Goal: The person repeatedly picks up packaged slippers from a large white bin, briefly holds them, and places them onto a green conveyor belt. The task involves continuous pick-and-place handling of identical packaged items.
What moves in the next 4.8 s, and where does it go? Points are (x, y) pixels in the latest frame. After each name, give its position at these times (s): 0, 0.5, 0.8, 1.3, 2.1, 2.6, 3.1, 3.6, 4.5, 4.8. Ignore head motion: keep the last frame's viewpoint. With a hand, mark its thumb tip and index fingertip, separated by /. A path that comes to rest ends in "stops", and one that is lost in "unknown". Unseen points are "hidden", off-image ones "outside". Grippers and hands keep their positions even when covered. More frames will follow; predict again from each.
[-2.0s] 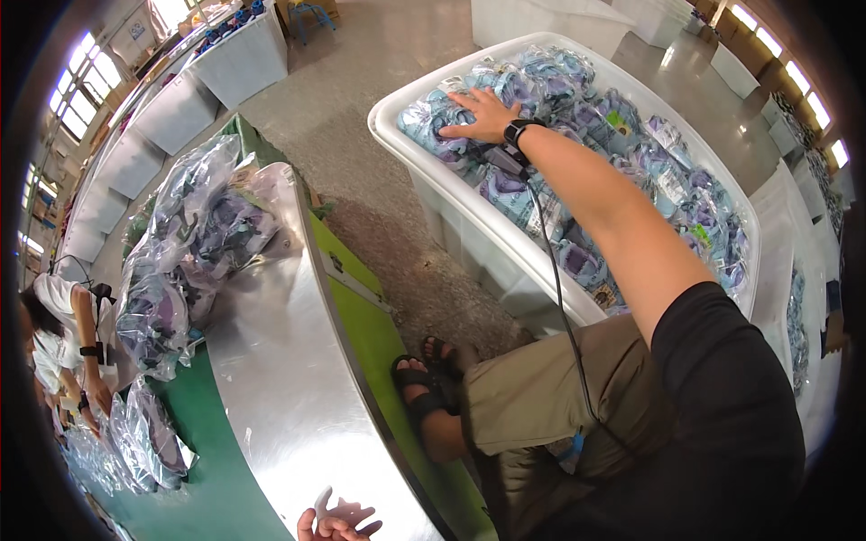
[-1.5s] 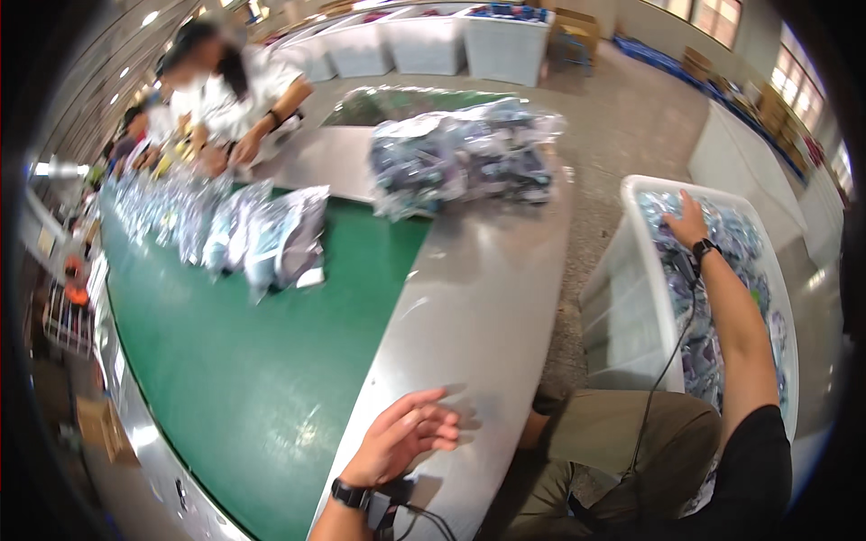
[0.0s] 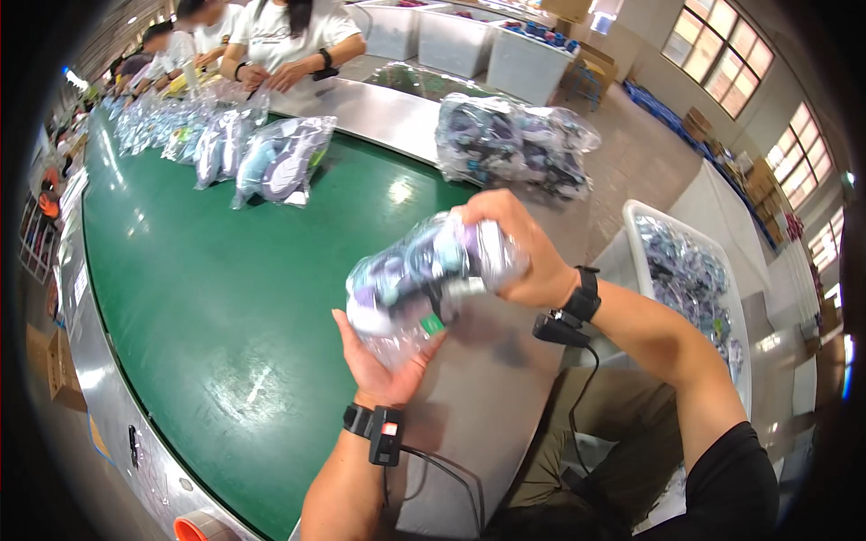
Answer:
bagged blue and purple sandals: (424, 277) (453, 320) (452, 304) (629, 289) (736, 323) hidden hidden hidden hidden hidden
bagged blue and purple sandals: (284, 162) (284, 162) (284, 162) (284, 162) (284, 162) (284, 162) (284, 162) (328, 186) (461, 321) (457, 323)
left hand: (335, 309)/(394, 281) (374, 313)/(425, 285) (395, 319)/(431, 288) (430, 334)/(452, 311) (431, 329)/(451, 316) (460, 334)/(470, 323) (428, 308)/(463, 308) (395, 304)/(436, 296) (367, 310)/(418, 279) (360, 313)/(406, 281)
right hand: (473, 274)/(469, 222) (498, 357)/(510, 299) (494, 396)/(481, 340) (625, 324)/(644, 274) (720, 334)/(731, 319) (662, 304)/(656, 283) (420, 207)/(428, 197) (347, 166)/(377, 172) (517, 359)/(532, 304) (536, 369)/(536, 326)

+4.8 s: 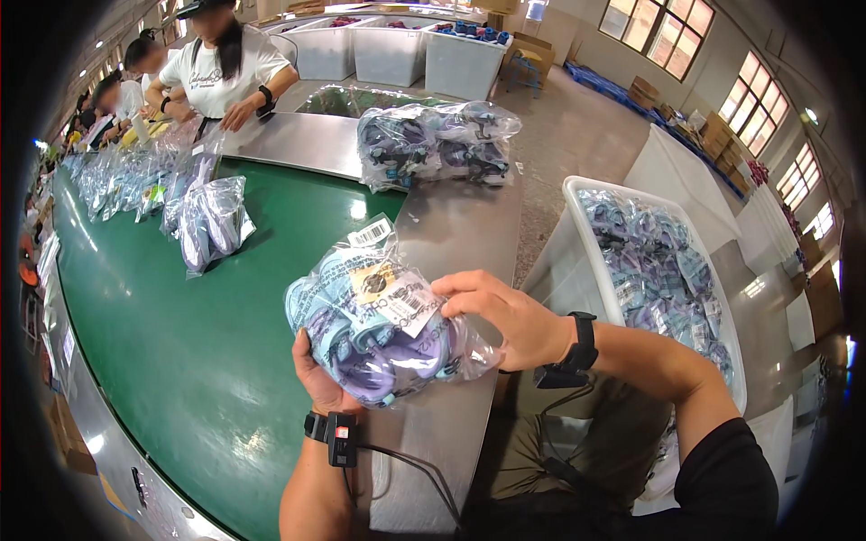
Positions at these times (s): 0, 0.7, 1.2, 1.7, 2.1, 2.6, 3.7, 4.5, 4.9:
bagged blue and purple sandals: (382, 322) (375, 317) (425, 294) (676, 233) (671, 252) hidden hidden hidden hidden
bagged blue and purple sandals: (212, 219) (212, 219) (212, 219) (212, 219) (212, 219) (212, 219) (396, 317) (359, 330) (352, 323)
left hand: (297, 327)/(339, 293) (297, 323)/(338, 293) (337, 316)/(389, 303) (352, 319)/(394, 313) (356, 320)/(398, 317) (341, 316)/(384, 308) (286, 313)/(352, 282) (296, 320)/(342, 289) (295, 324)/(348, 290)
right hand: (467, 354)/(446, 312) (440, 409)/(406, 383) (459, 342)/(455, 291) (672, 274)/(687, 241) (672, 272)/(682, 253) (413, 221)/(408, 208) (419, 287)/(383, 275) (450, 326)/(431, 291) (435, 398)/(409, 384)

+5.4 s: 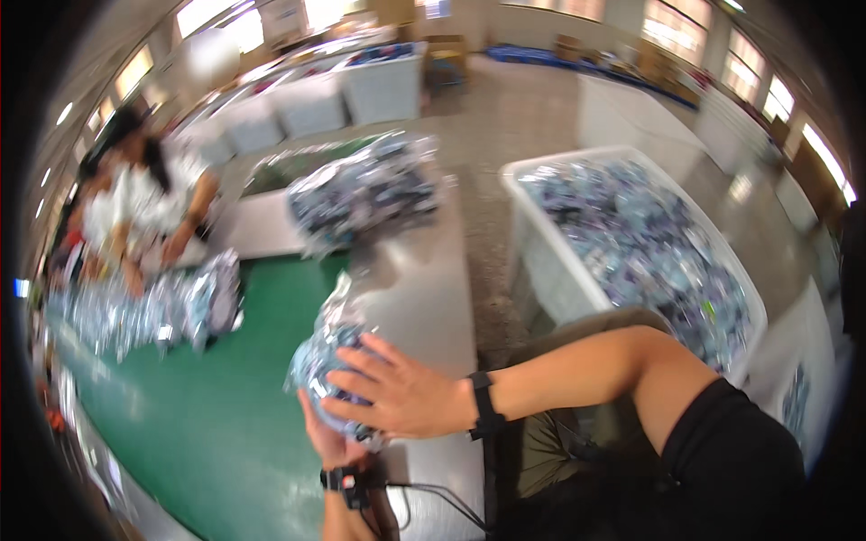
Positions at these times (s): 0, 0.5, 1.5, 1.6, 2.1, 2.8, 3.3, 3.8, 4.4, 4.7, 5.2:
bagged blue and purple sandals: (338, 372) (529, 257) hidden hidden hidden hidden hidden hidden hidden hidden hidden
bagged blue and purple sandals: (214, 298) (214, 298) (214, 298) (214, 298) (238, 299) (329, 363) (351, 362) (347, 364) (374, 369) (491, 297) (597, 240)
left hand: (296, 392)/(328, 363) (343, 385)/(379, 369) (354, 376)/(389, 365) (346, 372)/(381, 360) (327, 375)/(358, 355) (286, 390)/(328, 349) (290, 386)/(323, 352) (316, 394)/(340, 356) (320, 385)/(357, 355) (340, 384)/(376, 367) (336, 380)/(367, 365)
right hand: (373, 429)/(333, 406) (559, 297)/(547, 253) (425, 278)/(414, 256) (365, 292)/(361, 272) (243, 274)/(268, 268) (359, 354)/(322, 311) (406, 356)/(379, 319) (409, 323)/(394, 318) (401, 356)/(394, 327) (518, 269)/(500, 248) (604, 242)/(606, 219)

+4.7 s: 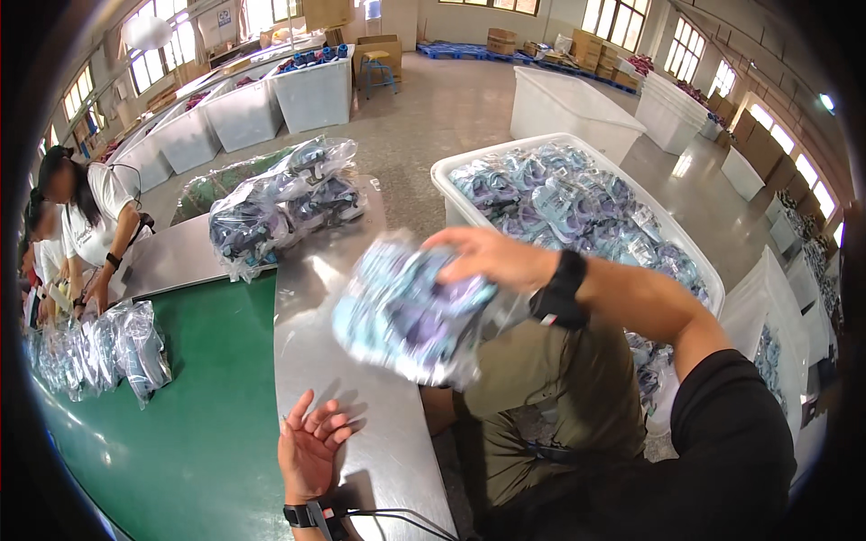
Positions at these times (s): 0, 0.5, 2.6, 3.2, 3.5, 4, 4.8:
bagged blue and purple sandals: (415, 311) (530, 230) (555, 224) hidden hidden hidden hidden
bagged blue and purple sandals: (142, 349) (142, 349) (142, 349) (142, 349) (142, 349) (206, 348) (297, 388)
left hand: (277, 420)/(310, 396) (273, 416)/(303, 394) (297, 402)/(319, 386) (271, 411)/(294, 386) (250, 415)/(268, 387) (244, 424)/(265, 385) (226, 436)/(245, 391)
right hand: (442, 276)/(422, 254) (538, 232)/(538, 208) (555, 202)/(561, 187) (304, 240)/(305, 242) (180, 316)/(203, 302) (195, 346)/(186, 318) (299, 369)/(237, 361)

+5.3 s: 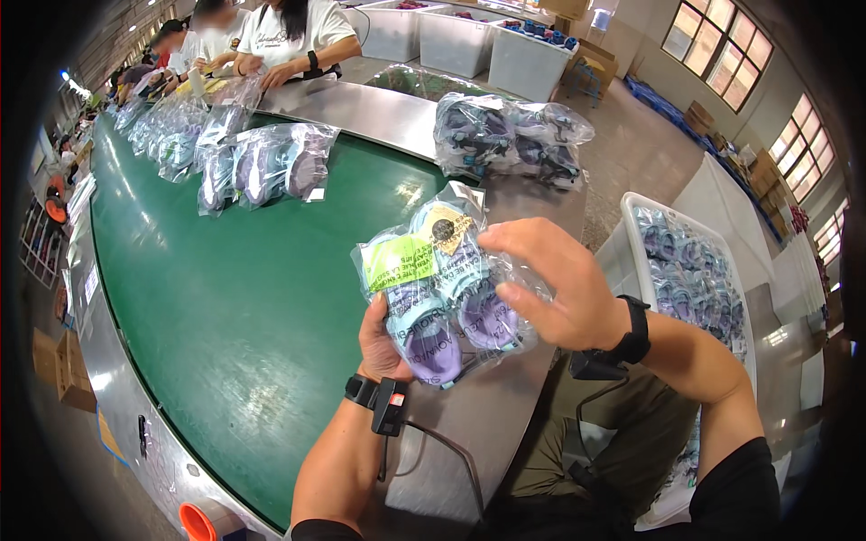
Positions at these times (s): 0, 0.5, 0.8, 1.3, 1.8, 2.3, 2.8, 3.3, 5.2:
bagged blue and purple sandals: (444, 287) (438, 280) (544, 260) (726, 381) (764, 347) (739, 350) (733, 349) (723, 348) hidden
bagged blue and purple sandals: (309, 162) (309, 162) (309, 162) (309, 162) (309, 162) (309, 162) (309, 162) (309, 162) (347, 196)
left hand: (378, 290)/(420, 260) (371, 279)/(414, 259) (408, 284)/(450, 285) (408, 283)/(438, 279) (395, 275)/(406, 266) (363, 272)/(375, 262) (343, 273)/(355, 271) (386, 291)/(388, 273) (332, 226)/(318, 237)
right hand: (508, 289)/(488, 240) (443, 349)/(412, 296) (573, 298)/(576, 248) (731, 405)/(744, 379) (769, 372)/(780, 351) (741, 367)/(749, 356) (724, 354)/(735, 338) (729, 349)/(743, 334) (590, 343)/(589, 294)

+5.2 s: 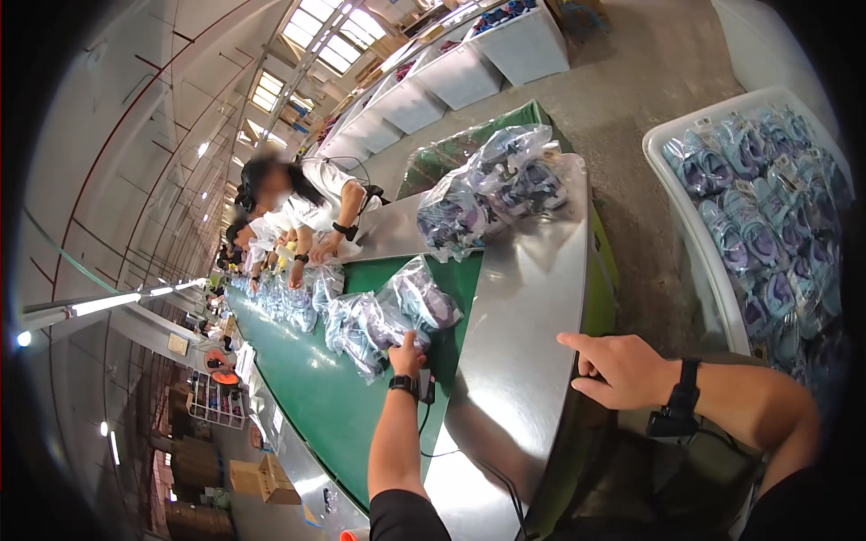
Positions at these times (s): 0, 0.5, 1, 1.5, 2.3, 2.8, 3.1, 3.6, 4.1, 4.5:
bagged blue and purple sandals: (419, 300) (460, 369) (496, 369) (541, 378) (532, 390) (743, 308) (846, 239) (843, 258) (842, 257) hidden
left hand: (413, 331)/(410, 340) (414, 403)/(414, 386) (469, 395)/(455, 363) (514, 412)/(484, 377) (502, 419)/(481, 390) (503, 415)/(514, 398) (504, 414)/(513, 393) (508, 417)/(512, 396) (527, 410)/(536, 394) (417, 374)/(408, 365)
right hand: (583, 386)/(566, 339) (584, 390)/(566, 356) (572, 379)/(567, 348) (568, 375)/(574, 337) (554, 376)/(558, 359) (777, 282)/(767, 247) unknown

